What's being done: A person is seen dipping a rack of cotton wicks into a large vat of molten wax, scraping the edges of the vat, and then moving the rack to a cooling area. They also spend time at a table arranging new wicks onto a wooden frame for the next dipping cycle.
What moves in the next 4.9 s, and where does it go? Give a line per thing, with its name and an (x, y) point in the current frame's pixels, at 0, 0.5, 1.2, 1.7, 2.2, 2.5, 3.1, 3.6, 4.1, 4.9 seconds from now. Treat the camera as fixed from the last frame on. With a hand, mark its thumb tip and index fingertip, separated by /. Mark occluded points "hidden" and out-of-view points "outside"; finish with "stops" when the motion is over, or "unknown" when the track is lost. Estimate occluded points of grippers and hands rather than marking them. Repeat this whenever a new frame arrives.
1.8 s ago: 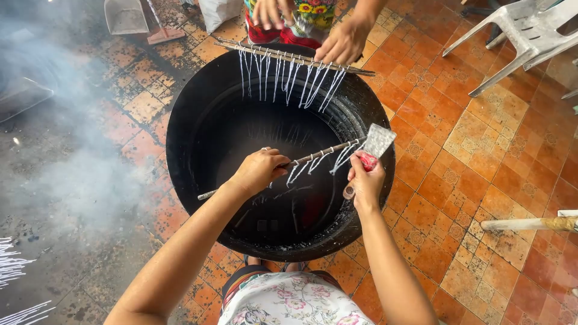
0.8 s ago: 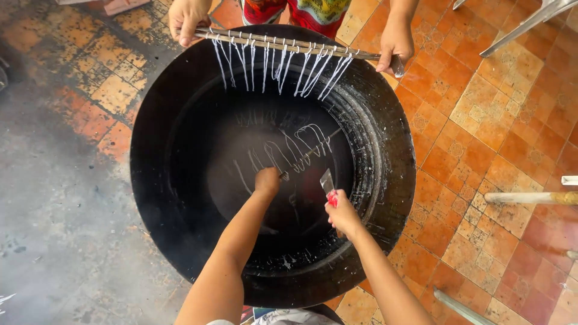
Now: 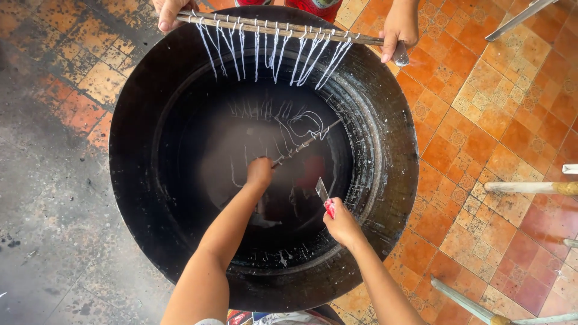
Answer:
wooden stick with white wicks: (280, 161) (279, 157) (276, 154) (279, 158) (276, 159) (264, 143) (271, 192) (276, 201) (278, 200) (279, 214)
metal scraper with red and wooden handle: (328, 204) (326, 196) (322, 192) (323, 190) (328, 182) (346, 137) (346, 172) (343, 180) (343, 179) (345, 193)
left hand: (273, 171)/(271, 169) (271, 165)/(269, 163) (264, 160)/(260, 158) (269, 161)/(265, 162) (266, 165)/(262, 165) (252, 148)/(247, 143) (253, 204)/(254, 192) (279, 212)/(276, 201) (277, 210)/(280, 201) (276, 232)/(280, 215)
right hand: (324, 216)/(327, 203) (323, 207)/(327, 195) (319, 205)/(323, 193) (320, 202)/(324, 192) (321, 194)/(325, 191) (334, 151)/(345, 144) (340, 193)/(343, 167) (340, 203)/(342, 177) (341, 202)/(343, 176) (341, 215)/(344, 186)

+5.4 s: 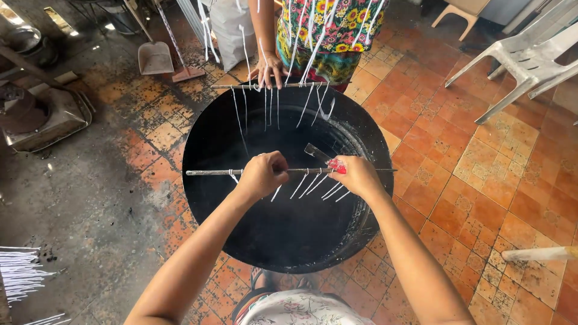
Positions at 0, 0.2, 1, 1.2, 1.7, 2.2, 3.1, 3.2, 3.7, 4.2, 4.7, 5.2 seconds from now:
left hand: (285, 176)/(286, 169) (284, 178)/(284, 172) (287, 180)/(295, 174) (279, 178)/(289, 170) (251, 173)/(254, 163) (280, 180)/(281, 171) (248, 176)/(249, 172) (246, 176)/(248, 172) (253, 179)/(254, 173) (265, 180)/(266, 175) (239, 178)/(241, 174) (237, 179)/(238, 174)

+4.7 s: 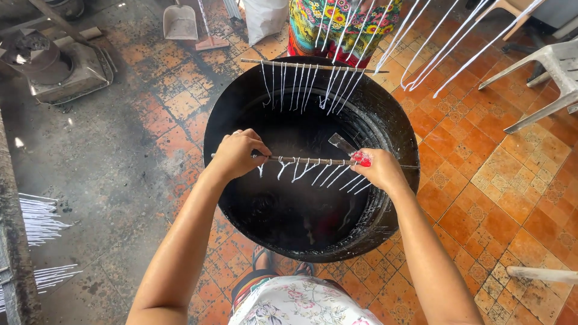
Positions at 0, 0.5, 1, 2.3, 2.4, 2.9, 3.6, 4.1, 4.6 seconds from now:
wooden stick with white wicks: (311, 162) (311, 162) (317, 160) (321, 152) (321, 150) (323, 142) (323, 132) stops
metal scraper with red and wooden handle: (358, 156) (359, 156) (361, 156) (341, 182) (333, 185) (319, 185) (311, 172) (303, 202) (298, 174)
left hand: (266, 160)/(268, 155) (263, 160)/(265, 155) (246, 157)/(249, 152) (243, 158)/(245, 155) (244, 157)/(246, 155) (243, 151)/(246, 150) (243, 148)/(246, 146) (245, 149)/(247, 147) (249, 149)/(251, 146)
right hand: (351, 169)/(356, 154) (351, 170)/(357, 155) (357, 169)/(362, 154) (333, 187)/(337, 186) (327, 188)/(333, 187) (318, 187)/(325, 189) (308, 174)/(314, 171) (301, 207)/(308, 205) (294, 176)/(300, 173)

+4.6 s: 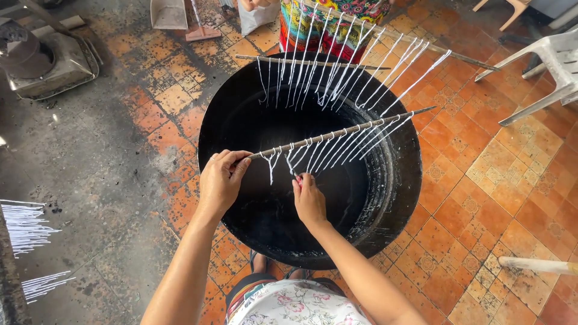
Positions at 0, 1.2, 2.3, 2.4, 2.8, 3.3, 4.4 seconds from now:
wooden stick with white wicks: (327, 136) (322, 136) (332, 131) (333, 128) (336, 124) (341, 129) (339, 129)
metal scraper with red and wooden handle: (298, 180) (326, 164) (312, 175) (310, 178) (304, 211) (322, 162) (318, 174)
left hand: (248, 159)/(250, 156) (249, 158)/(251, 156) (252, 152)/(254, 150) (252, 151)/(254, 148) (253, 149)/(256, 147) (257, 153)/(262, 150) (261, 153)/(262, 151)
right hand: (295, 182)/(300, 178) (318, 163)/(318, 155) (308, 176)/(314, 176) (307, 181)/(313, 181) (302, 222)/(312, 221) (301, 160)/(307, 176) (310, 174)/(313, 177)

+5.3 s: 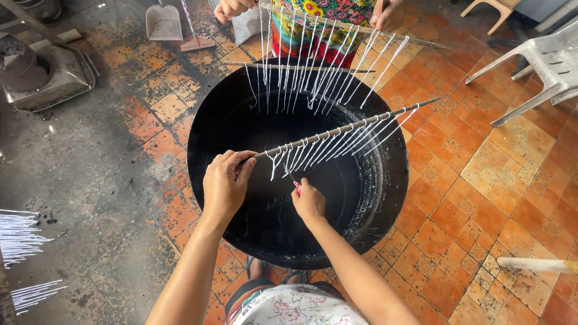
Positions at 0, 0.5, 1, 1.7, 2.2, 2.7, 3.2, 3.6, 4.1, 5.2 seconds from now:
metal scraper with red and wooden handle: (297, 186) (301, 203) (287, 189) (314, 185) (279, 179) (305, 179) (285, 182) (287, 198) (327, 178) (330, 165)
right hand: (297, 190)/(300, 188) (296, 212)/(297, 213) (286, 194)/(290, 189) (294, 182)/(301, 204) (263, 185)/(272, 188) (294, 180)/(296, 173) (280, 185)/(287, 183) (285, 201)/(293, 199) (305, 182)/(317, 196) (312, 168)/(320, 179)

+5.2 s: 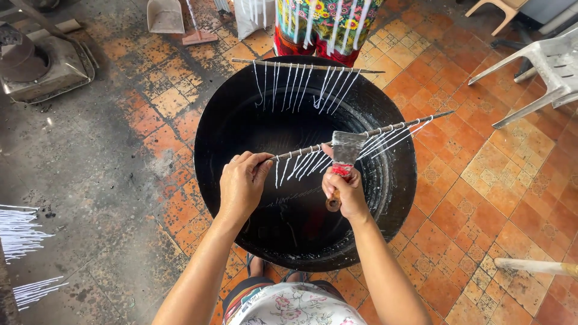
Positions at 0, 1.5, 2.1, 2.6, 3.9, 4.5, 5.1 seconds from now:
metal scraper with red and wooden handle: (341, 169) (304, 216) (381, 154) (391, 149) (365, 165) (358, 170) (344, 176)
right hand: (322, 172)/(330, 183) (304, 226)/(312, 226) (362, 153)/(366, 167) (373, 151)/(382, 161) (349, 170)/(346, 149) (344, 175)/(346, 179) (333, 181)/(335, 183)

